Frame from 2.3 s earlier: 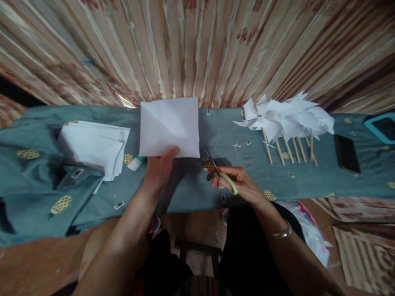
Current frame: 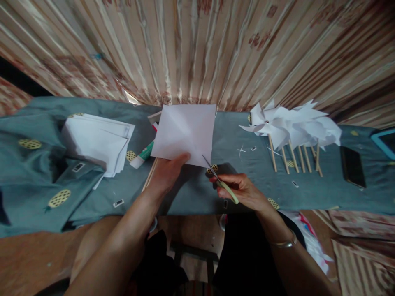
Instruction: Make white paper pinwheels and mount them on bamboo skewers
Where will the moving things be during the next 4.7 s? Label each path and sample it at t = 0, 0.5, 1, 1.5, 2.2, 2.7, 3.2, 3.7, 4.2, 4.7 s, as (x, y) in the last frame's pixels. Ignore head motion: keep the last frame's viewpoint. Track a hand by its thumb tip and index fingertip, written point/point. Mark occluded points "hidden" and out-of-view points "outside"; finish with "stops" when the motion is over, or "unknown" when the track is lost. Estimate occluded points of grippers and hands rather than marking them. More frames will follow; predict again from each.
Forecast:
creased white paper square: (186, 134) (186, 134) (191, 138) (194, 139) (196, 140) (199, 141) (200, 143) (202, 144) (202, 147) (202, 147)
scissors with pale green handles: (218, 179) (218, 179) (218, 179) (218, 179) (219, 178) (219, 178) (220, 177) (219, 177) (217, 179) (265, 158)
left hand: (189, 152)/(185, 141) (189, 153)/(184, 141) (193, 156)/(189, 144) (195, 158)/(190, 148) (195, 160)/(191, 150) (198, 162)/(193, 155) (200, 164)/(196, 157) (201, 165)/(197, 160) (197, 159)/(192, 152) (195, 158)/(190, 154)
right hand: (216, 195)/(209, 184) (214, 194)/(208, 184) (213, 193)/(207, 182) (213, 193)/(208, 183) (215, 193)/(209, 183) (214, 194)/(210, 187) (215, 194)/(210, 185) (215, 193)/(210, 184) (212, 198)/(208, 189) (264, 169)/(246, 159)

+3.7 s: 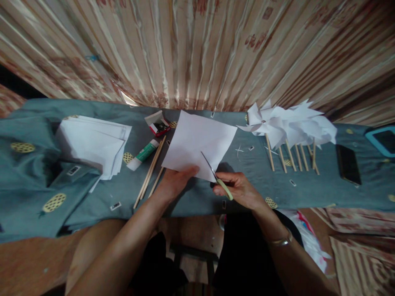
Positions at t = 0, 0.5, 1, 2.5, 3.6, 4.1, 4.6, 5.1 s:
creased white paper square: (199, 145) (199, 148) (199, 148) (195, 138) (190, 132) (191, 134) (190, 133) (195, 138)
scissors with pale green handles: (217, 178) (215, 180) (262, 158) (235, 162) (223, 184) stops
left hand: (198, 166)/(194, 161) (194, 160)/(190, 153) (192, 159)/(187, 155) (186, 143)/(183, 136) (186, 139)/(179, 131) (183, 139)/(179, 132) (181, 139)/(177, 132) (184, 144)/(181, 137)
right hand: (212, 194)/(208, 185) (210, 199)/(206, 189) (261, 169)/(243, 159) (227, 166)/(222, 164) (220, 197)/(211, 190) (217, 200)/(211, 192) stops

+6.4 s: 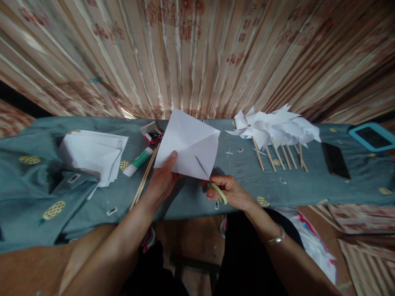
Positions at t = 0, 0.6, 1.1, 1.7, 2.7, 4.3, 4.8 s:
creased white paper square: (188, 146) (188, 146) (190, 147) (191, 148) (177, 141) stops
scissors with pale green handles: (210, 182) (210, 181) (210, 180) (211, 181) (227, 185) (216, 169) (215, 188)
left hand: (179, 152)/(175, 144) (180, 152)/(175, 143) (181, 153)/(176, 145) (183, 154)/(179, 147) (168, 145)/(165, 137) (183, 158)/(177, 147) (183, 155)/(177, 144)
right hand: (204, 196)/(201, 189) (202, 199)/(202, 189) (203, 198)/(198, 182) (203, 198)/(198, 182) (227, 198)/(218, 192) (205, 174)/(205, 173) (210, 201)/(209, 199)

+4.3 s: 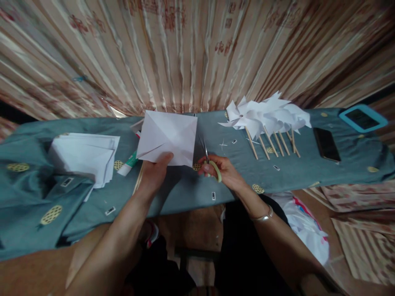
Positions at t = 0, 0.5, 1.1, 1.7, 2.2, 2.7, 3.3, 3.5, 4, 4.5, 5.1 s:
creased white paper square: (169, 139) (167, 136) (174, 139) (173, 139) (174, 139) (174, 141) (172, 140) (178, 142) (177, 143) (181, 145) (184, 147)
scissors with pale green handles: (209, 161) (209, 180) (208, 178) (209, 178) (209, 179) (209, 179) (208, 178) stops
left hand: (176, 153)/(169, 143) (175, 151)/(169, 140) (180, 154)/(171, 143) (180, 155)/(170, 142) (179, 155)/(171, 146) (179, 155)/(173, 147) (178, 155)/(171, 148) (180, 157)/(174, 150) (181, 157)/(175, 149) (184, 159)/(177, 150) (186, 162)/(180, 152)
right hand: (198, 167)/(199, 166) (205, 192)/(205, 191) (203, 190)/(204, 190) (203, 191)/(204, 190) (203, 191)/(204, 189) (202, 193)/(202, 189) stops

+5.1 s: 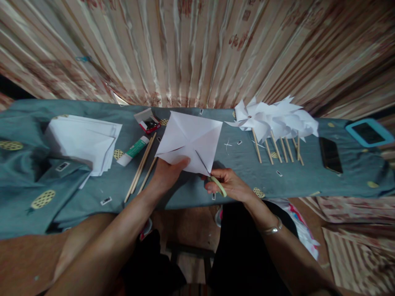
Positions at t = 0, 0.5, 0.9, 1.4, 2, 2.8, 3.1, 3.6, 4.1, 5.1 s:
creased white paper square: (189, 142) (192, 144) (191, 143) (191, 144) (192, 145) (199, 158) (206, 169) (206, 151) (188, 152) (173, 134)
scissors with pale green handles: (210, 175) (211, 175) (210, 175) (210, 174) (209, 174) (247, 149) (239, 154) (241, 148) (221, 154) (201, 179)
left hand: (190, 157)/(184, 147) (191, 159)/(186, 147) (191, 159)/(186, 148) (192, 160)/(187, 148) (192, 161)/(184, 145) (195, 170)/(189, 156) unknown
right hand: (203, 191)/(203, 185) (203, 189)/(200, 184) (203, 190)/(200, 183) (202, 189)/(201, 186) (202, 189)/(202, 186) (251, 150)/(231, 152) (230, 161)/(226, 156) (225, 152)/(226, 149) (207, 159)/(211, 160) (192, 189)/(192, 187)

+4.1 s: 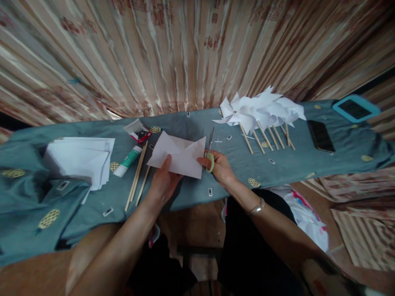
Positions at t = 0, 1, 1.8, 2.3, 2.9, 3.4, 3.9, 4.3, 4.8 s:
creased white paper square: (178, 155) (162, 140) (163, 141) (163, 141) (163, 140) (166, 142) (165, 141) (170, 144) (169, 143)
scissors with pale green handles: (209, 152) (193, 178) (193, 178) (192, 178) (192, 178) (192, 177) stops
left hand: (175, 153)/(175, 149) (149, 144)/(153, 135) (151, 145)/(155, 137) (150, 146)/(150, 136) (150, 144)/(148, 137) (153, 146)/(155, 138) (153, 146)/(158, 139) (158, 148)/(161, 142) (158, 149)/(161, 142)
right hand: (195, 158)/(201, 159) (184, 188)/(187, 187) (184, 190)/(187, 188) (184, 191)/(187, 187) (184, 194)/(188, 186) stops

